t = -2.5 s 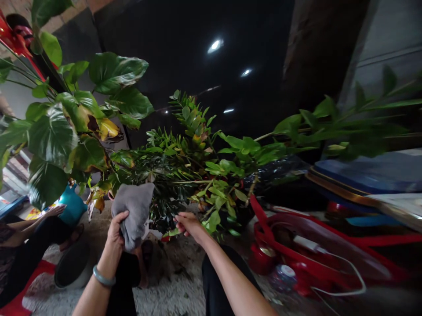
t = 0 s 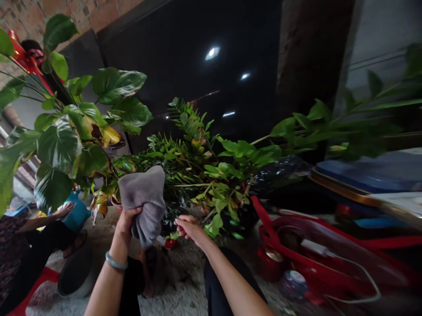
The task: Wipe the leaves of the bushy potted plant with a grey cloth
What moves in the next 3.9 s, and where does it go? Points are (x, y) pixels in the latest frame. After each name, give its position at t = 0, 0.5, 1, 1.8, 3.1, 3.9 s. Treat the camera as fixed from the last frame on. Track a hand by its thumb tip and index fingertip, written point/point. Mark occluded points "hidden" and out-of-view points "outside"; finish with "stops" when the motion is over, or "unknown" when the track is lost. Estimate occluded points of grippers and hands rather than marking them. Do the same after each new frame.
grey cloth: (145, 201) (146, 206) (153, 213) (166, 224) (136, 232) (134, 203)

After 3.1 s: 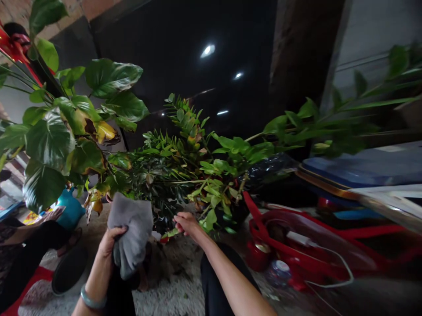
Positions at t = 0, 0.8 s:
grey cloth: (131, 230) (129, 201)
left hand: (126, 228)/(126, 220) (129, 206)/(129, 202)

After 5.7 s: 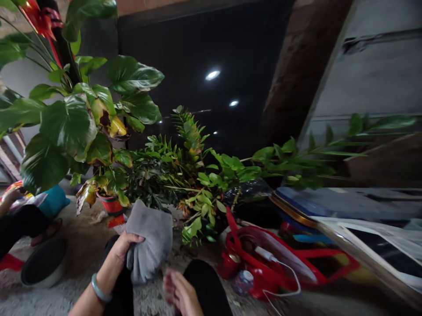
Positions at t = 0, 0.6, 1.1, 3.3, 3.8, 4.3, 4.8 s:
grey cloth: (149, 239) (162, 249) (169, 256) (148, 213) (143, 211) (143, 202) (168, 195)
left hand: (142, 242)/(144, 230) (161, 259)/(158, 248) (153, 271)/(159, 246) (142, 212)/(144, 210) (142, 211)/(143, 210) (144, 215)/(146, 213) (140, 216)/(141, 209)
right hand: (174, 267)/(165, 267) (153, 263)/(160, 247) unknown

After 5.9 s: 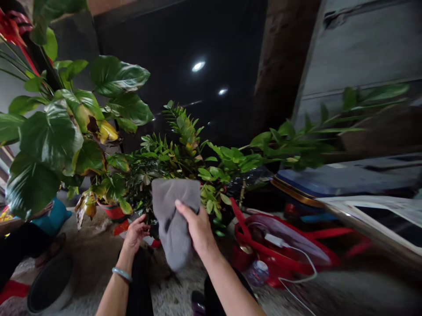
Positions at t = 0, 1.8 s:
grey cloth: (175, 218) (166, 212)
right hand: (175, 203)/(177, 197) (169, 200)/(168, 197)

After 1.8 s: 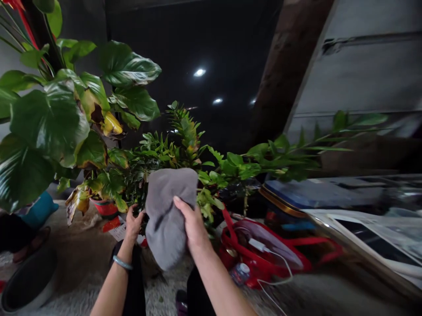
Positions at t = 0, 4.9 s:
grey cloth: (169, 214) (165, 200)
right hand: (174, 202)/(171, 199) (173, 189)/(173, 183)

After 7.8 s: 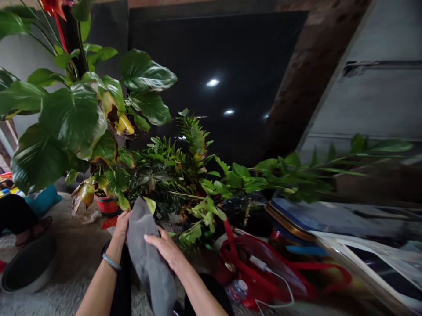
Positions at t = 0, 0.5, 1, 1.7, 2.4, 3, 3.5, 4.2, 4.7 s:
grey cloth: (149, 255) (157, 252) (158, 234) (169, 261) (162, 266) (154, 282) (137, 230) (147, 179) (148, 184)
right hand: (145, 234)/(143, 227) (156, 226)/(155, 224) (164, 209)/(160, 209) (182, 270)/(166, 239) (170, 264)/(163, 242) (160, 272)/(155, 265) (166, 205)/(167, 205) (161, 218)/(162, 225) (163, 221)/(162, 230)

